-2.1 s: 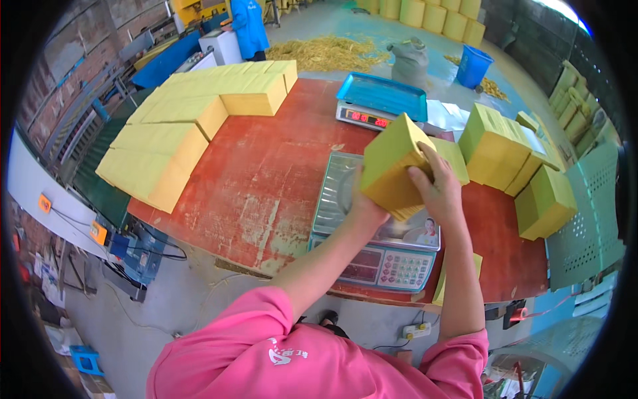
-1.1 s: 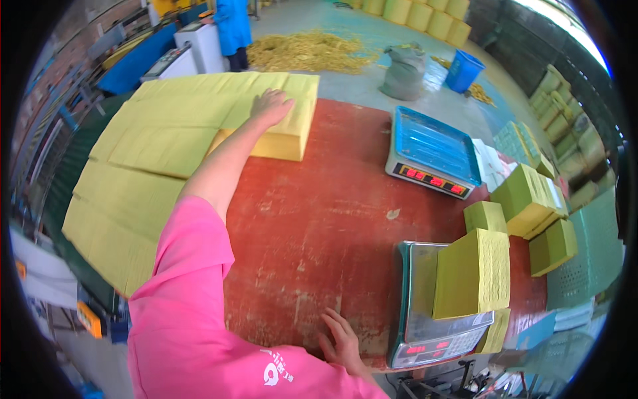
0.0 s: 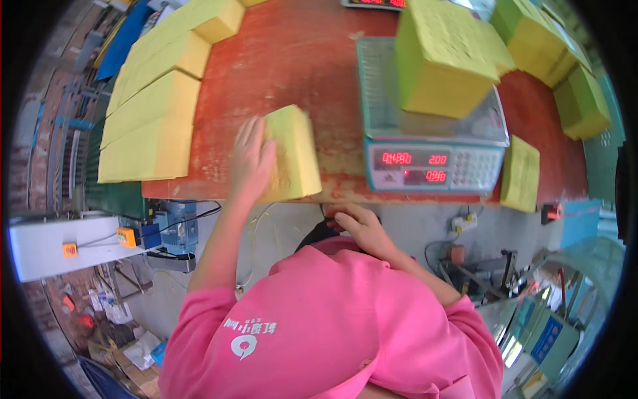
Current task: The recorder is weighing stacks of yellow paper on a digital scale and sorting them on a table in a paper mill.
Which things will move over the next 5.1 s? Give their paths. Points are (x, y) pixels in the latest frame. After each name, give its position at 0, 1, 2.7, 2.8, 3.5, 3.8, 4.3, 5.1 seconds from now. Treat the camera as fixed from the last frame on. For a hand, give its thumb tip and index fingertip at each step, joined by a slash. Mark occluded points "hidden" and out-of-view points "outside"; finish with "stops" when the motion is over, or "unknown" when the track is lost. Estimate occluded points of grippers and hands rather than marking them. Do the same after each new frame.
yellow paper stack: (286, 155) (246, 184) (242, 41) hidden (499, 10) (493, 13) (474, 15) (468, 38)
left hand: (269, 144)/(259, 120) (215, 200)/(226, 190) (193, 119)/(234, 91) outside outside outside outside (224, 112)/(243, 111)
right hand: (339, 214)/(332, 209) (284, 225)/(278, 223) (376, 69)/(365, 56) (512, 31)/(463, 20) (484, 20)/(470, 25) (481, 24)/(469, 30) (496, 20)/(472, 17) (582, 127)/(564, 111)

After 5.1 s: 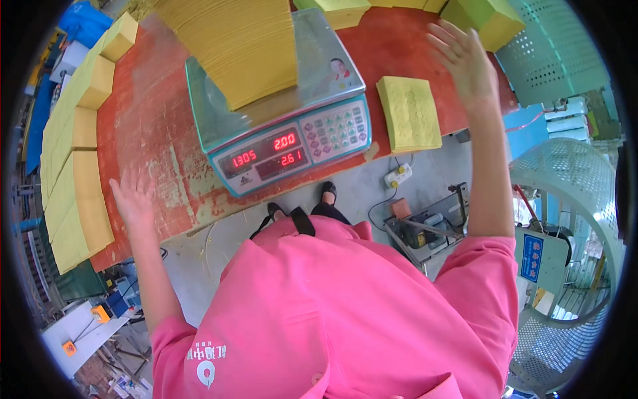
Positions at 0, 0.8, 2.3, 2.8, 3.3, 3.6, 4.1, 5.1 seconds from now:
small bundle of yellow paper: hidden hidden outside outside (431, 104) (423, 108) (423, 109) (423, 118)
left hand: (110, 177)/(128, 165) (88, 63)/(103, 36) outside (139, 101)/(134, 37) (401, 124)/(401, 120) (406, 129)/(409, 126) (412, 144)/(404, 130) (427, 156)/(433, 138)
right hand: (471, 31)/(442, 25) (441, 64)/(413, 60) outside unknown

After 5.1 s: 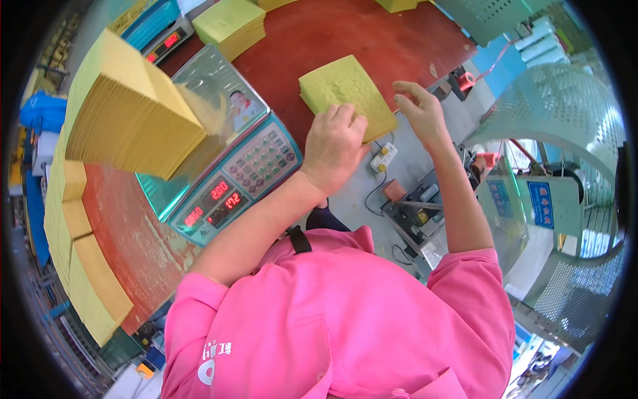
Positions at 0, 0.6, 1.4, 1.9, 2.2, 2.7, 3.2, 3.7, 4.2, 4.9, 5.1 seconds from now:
yellow paper stack: (169, 140) (169, 140) (169, 140) (169, 140) (169, 140) (169, 140) (169, 140) (169, 140) (169, 140) (191, 156) (189, 164)
yellow paper stack: (112, 108) (112, 108) (112, 108) (112, 108) (112, 108) (112, 108) (112, 108) (112, 108) (112, 108) (115, 146) (116, 145)
thin sheaf of yellow sheets: (347, 95) (355, 93) (218, 49) (101, 50) (113, 50) (110, 61) (111, 61) (111, 61) (112, 61) (101, 157) (99, 145)
left hand: (366, 147)/(364, 126) (363, 134)/(362, 129) (118, 128)/(161, 121) (59, 101)/(67, 103) (72, 96)/(79, 104) (72, 106)/(79, 119) (149, 253)/(140, 251) (164, 260)/(153, 256) (58, 173)/(84, 155) (77, 156)/(102, 144) (79, 144)/(105, 133)
right hand: (398, 99)/(396, 88) (414, 117)/(406, 110) (279, 40)/(260, 6) (94, 38)/(106, 25) (110, 35)/(119, 19) (117, 46)/(126, 22) (305, 47)/(293, 39) (297, 78)/(286, 68) (193, 36)/(189, 44) (200, 116)/(200, 99) (242, 176)/(235, 183)

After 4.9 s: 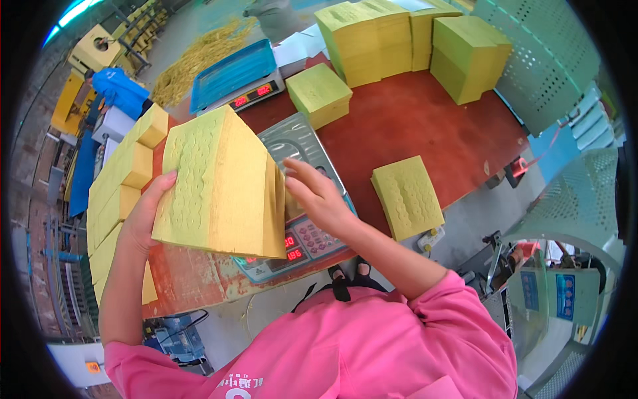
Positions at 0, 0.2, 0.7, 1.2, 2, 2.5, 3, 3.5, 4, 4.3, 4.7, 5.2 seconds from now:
yellow paper stack: (271, 209) (264, 215) (303, 187) (428, 110) (437, 94) (445, 85) stops
yellow paper stack: (211, 182) (208, 179) (227, 163) (391, 69) (433, 55) (454, 56) stops
thin sheaf of yellow sheets: (189, 180) (188, 168) (181, 159) (371, 63) (426, 35) (457, 35) stops
yellow paper stack: (153, 125) (153, 125) (153, 125) (153, 125) (153, 125) (153, 125) (153, 125) (159, 126) (168, 139) (173, 170) (189, 264) (220, 319)
left hand: (171, 172)/(193, 170) (173, 162)/(197, 161) (173, 166)/(196, 156) (370, 57)/(380, 67) (431, 39)/(434, 58) (227, 121)/(221, 116) (139, 182)/(137, 181) (155, 107)/(150, 104) (168, 119)/(163, 114) (175, 154)/(166, 145) (194, 256)/(177, 238) (198, 319)/(188, 298)
right hand: (289, 182)/(289, 164) (309, 237)/(299, 239) (322, 208)/(308, 205) (439, 99)/(421, 101) (439, 115)/(439, 105) (335, 167)/(319, 142) (218, 279)/(206, 266) (226, 278)/(228, 268) (223, 283)/(218, 272) (222, 278)/(211, 267) (244, 318)/(240, 315) (238, 326)/(235, 317)

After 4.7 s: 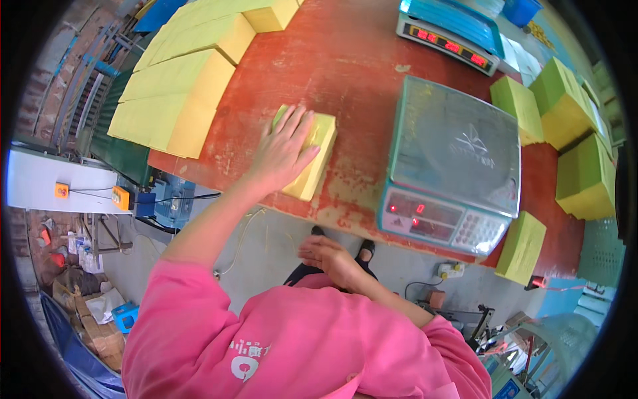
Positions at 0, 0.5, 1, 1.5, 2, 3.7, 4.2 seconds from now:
yellow paper stack: (302, 153) (298, 240) (445, 191) (491, 124) (476, 129) stops
yellow paper stack: (271, 12) (271, 12) (271, 12) (271, 12) (271, 12) (296, 185) (283, 202)
left hand: (314, 149)/(307, 113) (272, 227)/(272, 193) (403, 169)/(419, 155) (423, 111)/(451, 118) (259, 77)/(272, 85) (297, 213)/(320, 168) (245, 222)/(273, 215)
right hand: (312, 248)/(304, 240) (312, 260)/(303, 242) (444, 287)/(486, 221) (481, 160)/(507, 121) (381, 218)/(384, 166) (328, 167)/(330, 135) (297, 191)/(300, 172)

